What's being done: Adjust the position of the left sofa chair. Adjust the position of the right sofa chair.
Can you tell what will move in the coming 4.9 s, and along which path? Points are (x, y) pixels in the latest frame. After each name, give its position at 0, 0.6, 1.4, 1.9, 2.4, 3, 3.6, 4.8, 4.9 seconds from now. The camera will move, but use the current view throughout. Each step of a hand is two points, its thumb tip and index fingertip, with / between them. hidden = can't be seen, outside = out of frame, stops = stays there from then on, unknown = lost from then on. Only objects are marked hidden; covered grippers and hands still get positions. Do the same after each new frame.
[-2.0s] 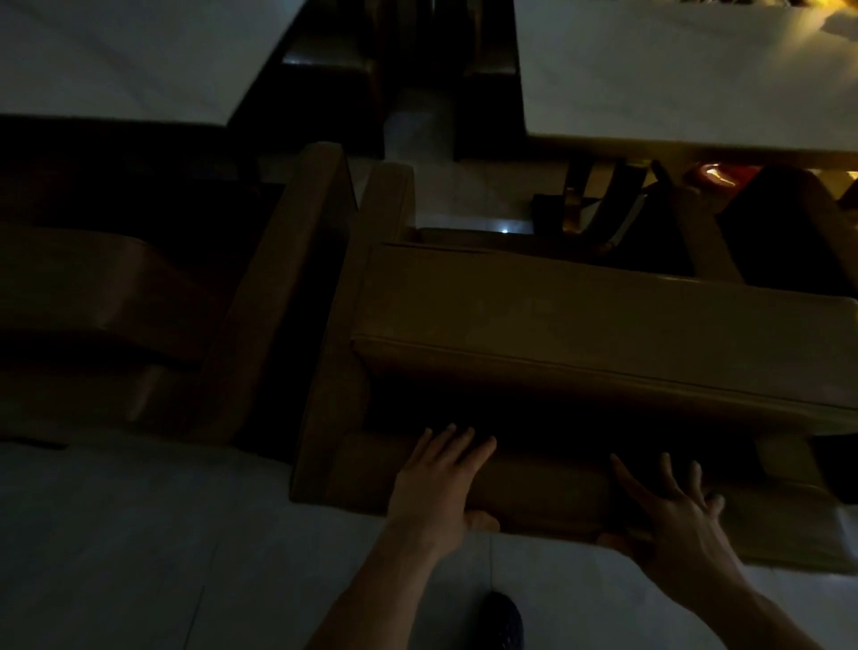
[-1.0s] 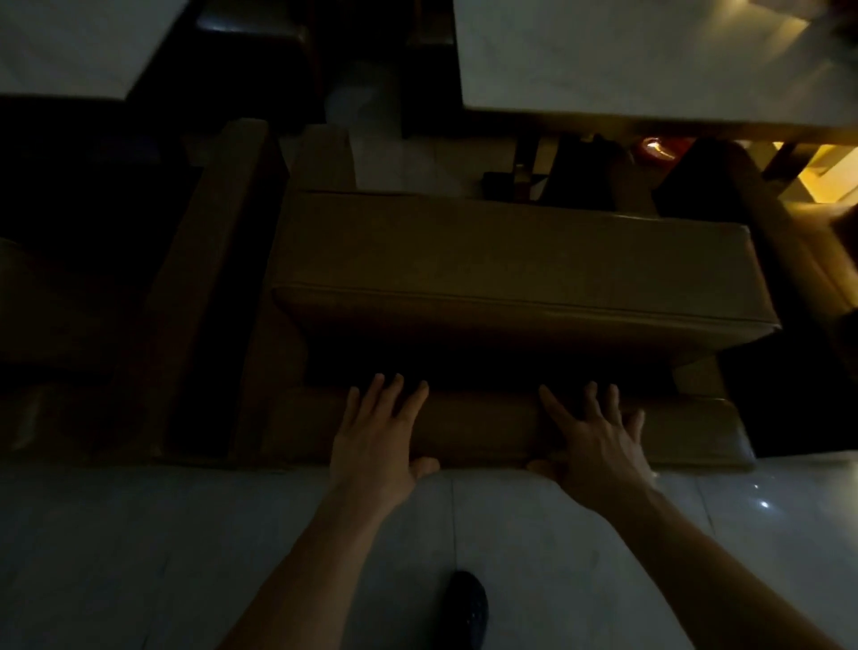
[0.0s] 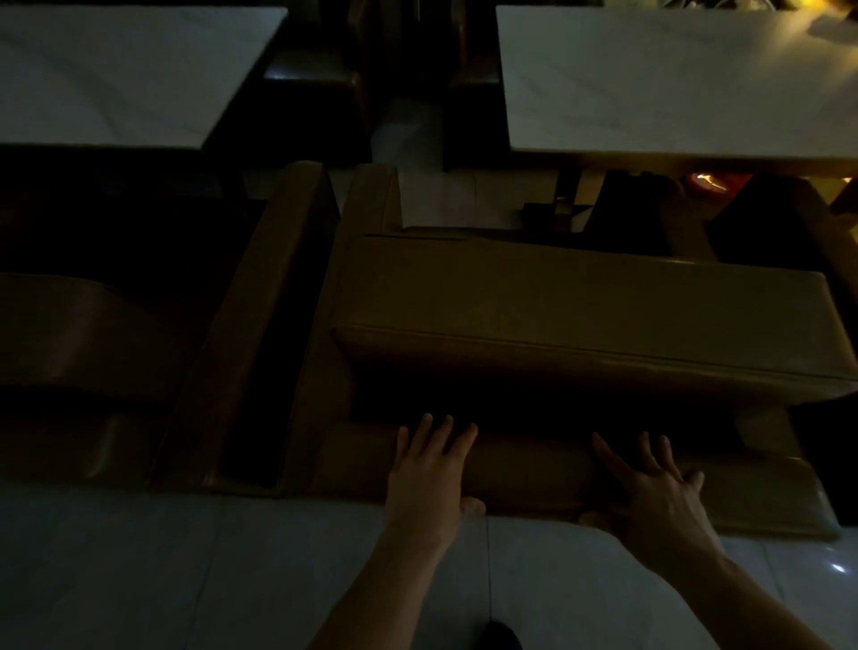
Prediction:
brown leather sofa chair: (576, 324) (579, 323) (557, 317) (491, 317) stops
brown leather sofa chair: (811, 241) (811, 241) (811, 241) (811, 241) (811, 241) (811, 241) (811, 241) outside outside
left hand: (487, 493)/(474, 412) (485, 494)/(475, 415) (523, 492)/(497, 414) outside/(850, 368) outside outside outside outside outside
right hand: (576, 509)/(602, 426) (575, 511)/(596, 426) (634, 518)/(639, 466) outside outside outside outside outside outside

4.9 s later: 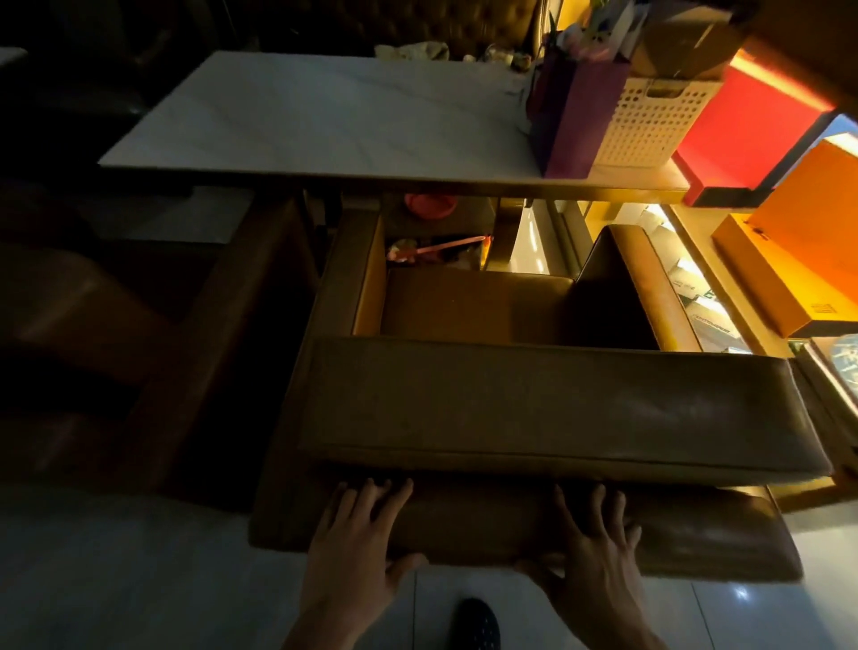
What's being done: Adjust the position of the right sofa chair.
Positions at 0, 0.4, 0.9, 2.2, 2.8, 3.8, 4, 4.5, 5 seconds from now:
brown leather sofa chair: (550, 409) (522, 446) (526, 387) (516, 353) (515, 357) (503, 356) stops
left hand: (432, 562)/(408, 492) (388, 642)/(368, 546) (398, 522)/(379, 452) (394, 469)/(374, 406) (393, 465)/(375, 402) (371, 484)/(373, 420) (326, 506)/(319, 444) outside/(22, 576) outside
right hand: (512, 554)/(557, 479) (473, 620)/(526, 530) (478, 518)/(523, 466) (468, 469)/(513, 422) (472, 473)/(515, 429) (481, 472)/(512, 416) (462, 486)/(500, 426) outside/(329, 588) outside

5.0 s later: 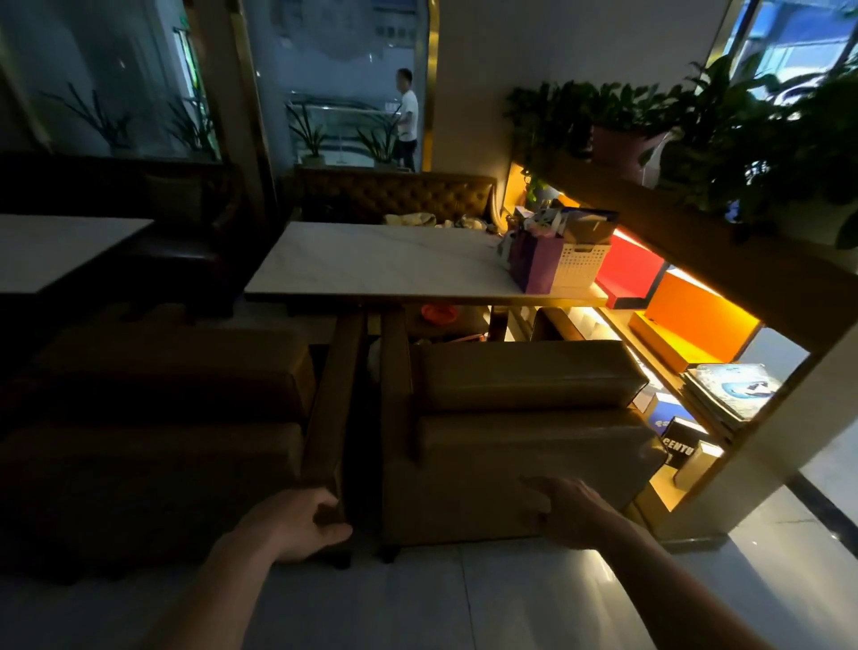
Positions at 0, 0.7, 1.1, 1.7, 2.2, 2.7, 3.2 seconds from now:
brown leather sofa chair: (174, 382) (174, 382) (174, 382) (187, 388) (203, 386) (199, 389) (184, 386)
left hand: (353, 526)/(340, 496) (318, 593)/(297, 547) (222, 493)/(208, 454) (191, 444)/(192, 401) (204, 437)/(208, 403) (198, 449)/(201, 415) (194, 439)/(198, 411)
right hand: (520, 515)/(523, 476) (493, 564)/(501, 541) (310, 496)/(329, 476) (236, 453)/(243, 410) (251, 448)/(254, 408) (249, 452)/(250, 414) (240, 441)/(255, 408)

